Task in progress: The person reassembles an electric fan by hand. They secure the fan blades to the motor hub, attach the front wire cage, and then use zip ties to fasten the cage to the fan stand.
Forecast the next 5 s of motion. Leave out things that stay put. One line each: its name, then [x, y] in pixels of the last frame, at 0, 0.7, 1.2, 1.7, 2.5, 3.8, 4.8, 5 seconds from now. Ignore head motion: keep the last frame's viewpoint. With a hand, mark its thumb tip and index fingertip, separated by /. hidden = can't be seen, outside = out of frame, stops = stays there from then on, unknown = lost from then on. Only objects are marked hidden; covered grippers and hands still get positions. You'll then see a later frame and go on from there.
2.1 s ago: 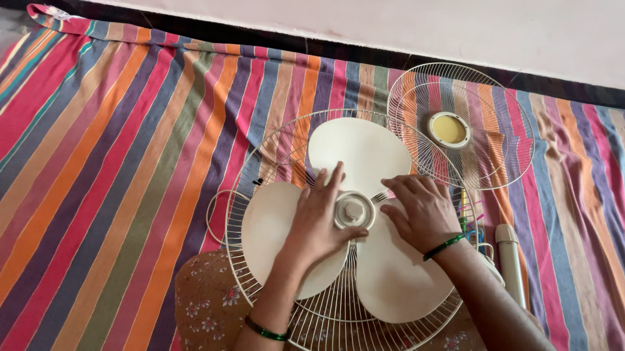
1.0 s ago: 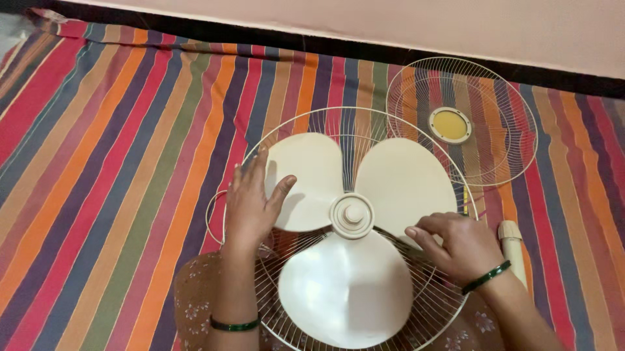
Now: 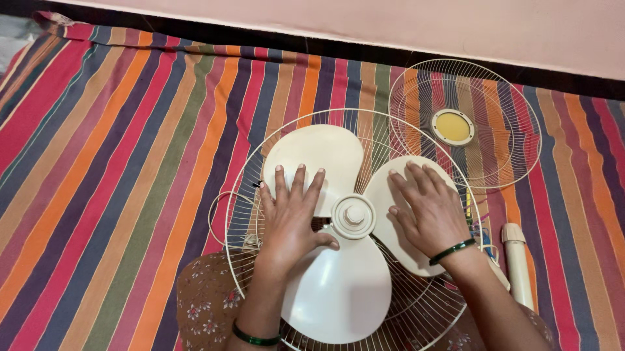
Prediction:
white three-blade fan rotor: [353, 217] [355, 220] [353, 215] [350, 219] [338, 218] [339, 230] stops
front wire cage with yellow cap: [452, 127] [452, 127] [452, 127] [452, 127] [444, 126] [428, 60] [422, 156] [421, 174]
left hand: [336, 253]/[321, 168] [366, 261]/[333, 177] [356, 250]/[331, 180] [356, 249]/[339, 184] [364, 242]/[353, 182] [329, 128]/[298, 103] [204, 177]/[191, 158] [181, 189]/[156, 159]
right hand: [393, 208]/[396, 172] [403, 200]/[408, 187] [400, 204]/[403, 179] [433, 180]/[436, 159] [434, 183]/[434, 185] outside [563, 182]/[525, 173] [532, 188]/[493, 179]

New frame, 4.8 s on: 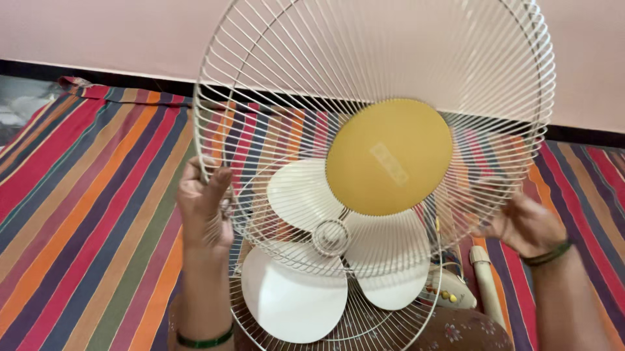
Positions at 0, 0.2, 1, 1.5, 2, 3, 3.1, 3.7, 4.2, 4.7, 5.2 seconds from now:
front wire cage with yellow cap: [389, 156] [389, 169] [344, 208] [344, 216] [342, 218] [334, 216] stops
left hand: [230, 172]/[216, 165] [218, 175]/[195, 160] [226, 221]/[223, 212] [240, 226]/[225, 223] [239, 228]/[223, 227] [239, 227]/[224, 222] [233, 228]/[226, 221] [224, 223]/[226, 213] [225, 225]/[223, 210] [227, 226]/[225, 210] [308, 201]/[284, 169]
right hand: [509, 185]/[479, 178] [490, 193]/[459, 188] [455, 209]/[440, 198] [446, 220]/[435, 211] [439, 222]/[440, 217] [437, 218]/[441, 208] [439, 218]/[440, 207] [442, 214]/[436, 204] [441, 221]/[437, 207] [441, 223]/[437, 204] [440, 218]/[442, 185]

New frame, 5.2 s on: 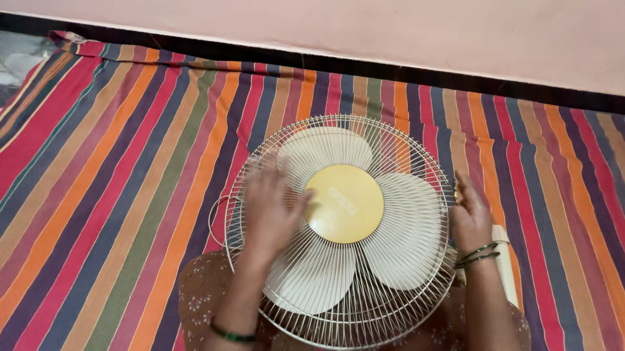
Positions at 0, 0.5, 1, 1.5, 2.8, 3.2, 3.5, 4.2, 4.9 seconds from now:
front wire cage with yellow cap: [344, 203] [343, 208] [344, 207] [336, 202] [333, 200] [332, 197] [333, 196] [331, 205] [341, 210]
pink plastic tie: hidden [473, 210] [473, 210] [473, 210] hidden hidden hidden [507, 188] [446, 205]
left hand: [313, 192]/[285, 156] [364, 203]/[348, 164] [361, 201]/[349, 166] [365, 201]/[363, 166] [361, 200]/[359, 167] [360, 198]/[358, 164] [360, 199]/[359, 165] [367, 205]/[389, 178] [416, 184]/[415, 171]
right hand: [457, 209]/[460, 172] [395, 203]/[407, 168] [400, 196]/[396, 172] [385, 198]/[384, 170] [467, 192]/[458, 178] [455, 205]/[450, 191] [439, 208]/[442, 201] [523, 180]/[506, 176] [445, 190]/[443, 183]

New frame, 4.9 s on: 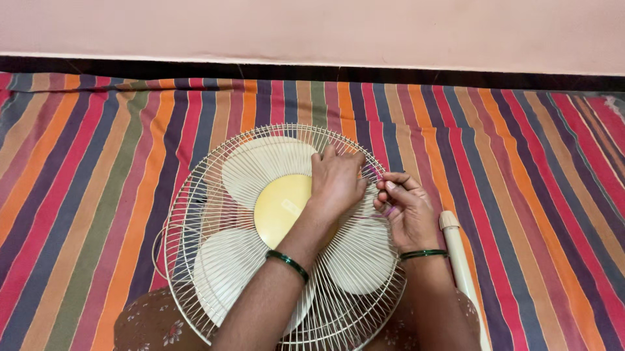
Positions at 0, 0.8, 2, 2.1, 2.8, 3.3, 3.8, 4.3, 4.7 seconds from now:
front wire cage with yellow cap: [295, 214] [283, 212] [279, 215] stops
pink plastic tie: [387, 200] [410, 185] [406, 176] [400, 186] [424, 179] [434, 202] [399, 199] [399, 201] [393, 189]
left hand: [364, 181]/[362, 168] [360, 180]/[351, 162] [386, 174]/[379, 162] [389, 173]/[381, 164] [390, 170]/[381, 174] [389, 170]/[381, 172] [382, 165]/[379, 160] stops
right hand: [391, 183]/[388, 177] [417, 177]/[410, 165] [414, 181]/[408, 173] [402, 184]/[394, 179] [428, 177]/[426, 166] [427, 181]/[422, 175] [396, 185]/[389, 182] [389, 182]/[383, 180] [387, 182]/[380, 177]

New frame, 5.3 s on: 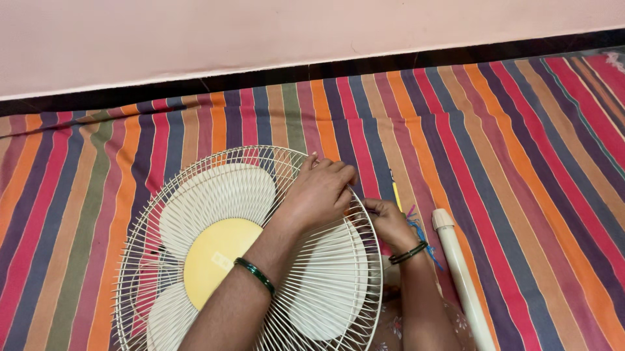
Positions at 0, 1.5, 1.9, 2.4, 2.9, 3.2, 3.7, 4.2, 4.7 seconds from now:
pink plastic tie: [372, 215] [373, 218] [372, 217] [380, 224] [381, 224] [385, 211] [386, 187] [378, 176] [375, 178]
left hand: [346, 190]/[348, 185] [352, 183]/[350, 176] [351, 184]/[351, 179] [347, 185]/[347, 181] [347, 182]/[345, 178] [349, 183]/[347, 178] [351, 185]/[350, 182] [349, 186]/[349, 182] [345, 181]/[352, 166]
right hand: [354, 216]/[348, 209] [363, 204]/[359, 200] [358, 201]/[355, 198] [360, 200]/[355, 195] [360, 196]/[358, 190] [378, 194]/[379, 187] [395, 175]/[374, 174] [371, 185]/[368, 176] [364, 186]/[366, 181]

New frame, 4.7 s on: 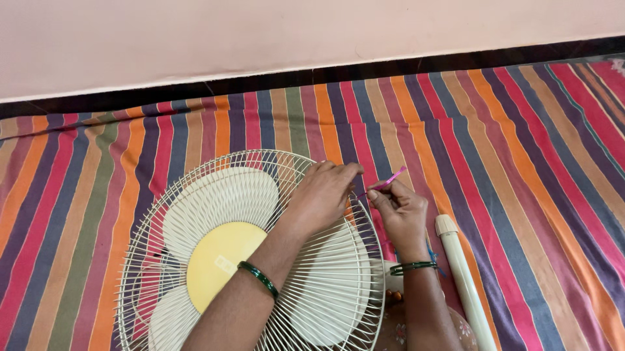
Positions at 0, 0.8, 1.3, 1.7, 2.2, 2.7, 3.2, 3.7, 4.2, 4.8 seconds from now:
pink plastic tie: [381, 184] [378, 183] [373, 177] [369, 173] [370, 175] [365, 190] [363, 185] [363, 185] [361, 192] [355, 192]
left hand: [350, 186]/[357, 171] [346, 188]/[357, 170] [351, 185]/[357, 174] [361, 193]/[354, 186] [358, 196]/[351, 191] [361, 194]/[352, 187] [363, 194]/[357, 189] [362, 195]/[361, 193] [344, 192]/[352, 186] [350, 188]/[352, 187]
right hand: [370, 192]/[371, 187] [365, 195]/[366, 190] [364, 198]/[360, 191] [363, 198]/[360, 195] [357, 204]/[353, 195] [378, 193]/[371, 194] [371, 188]/[369, 181] [383, 179]/[376, 169] [374, 189]/[372, 184] [361, 197]/[357, 192]

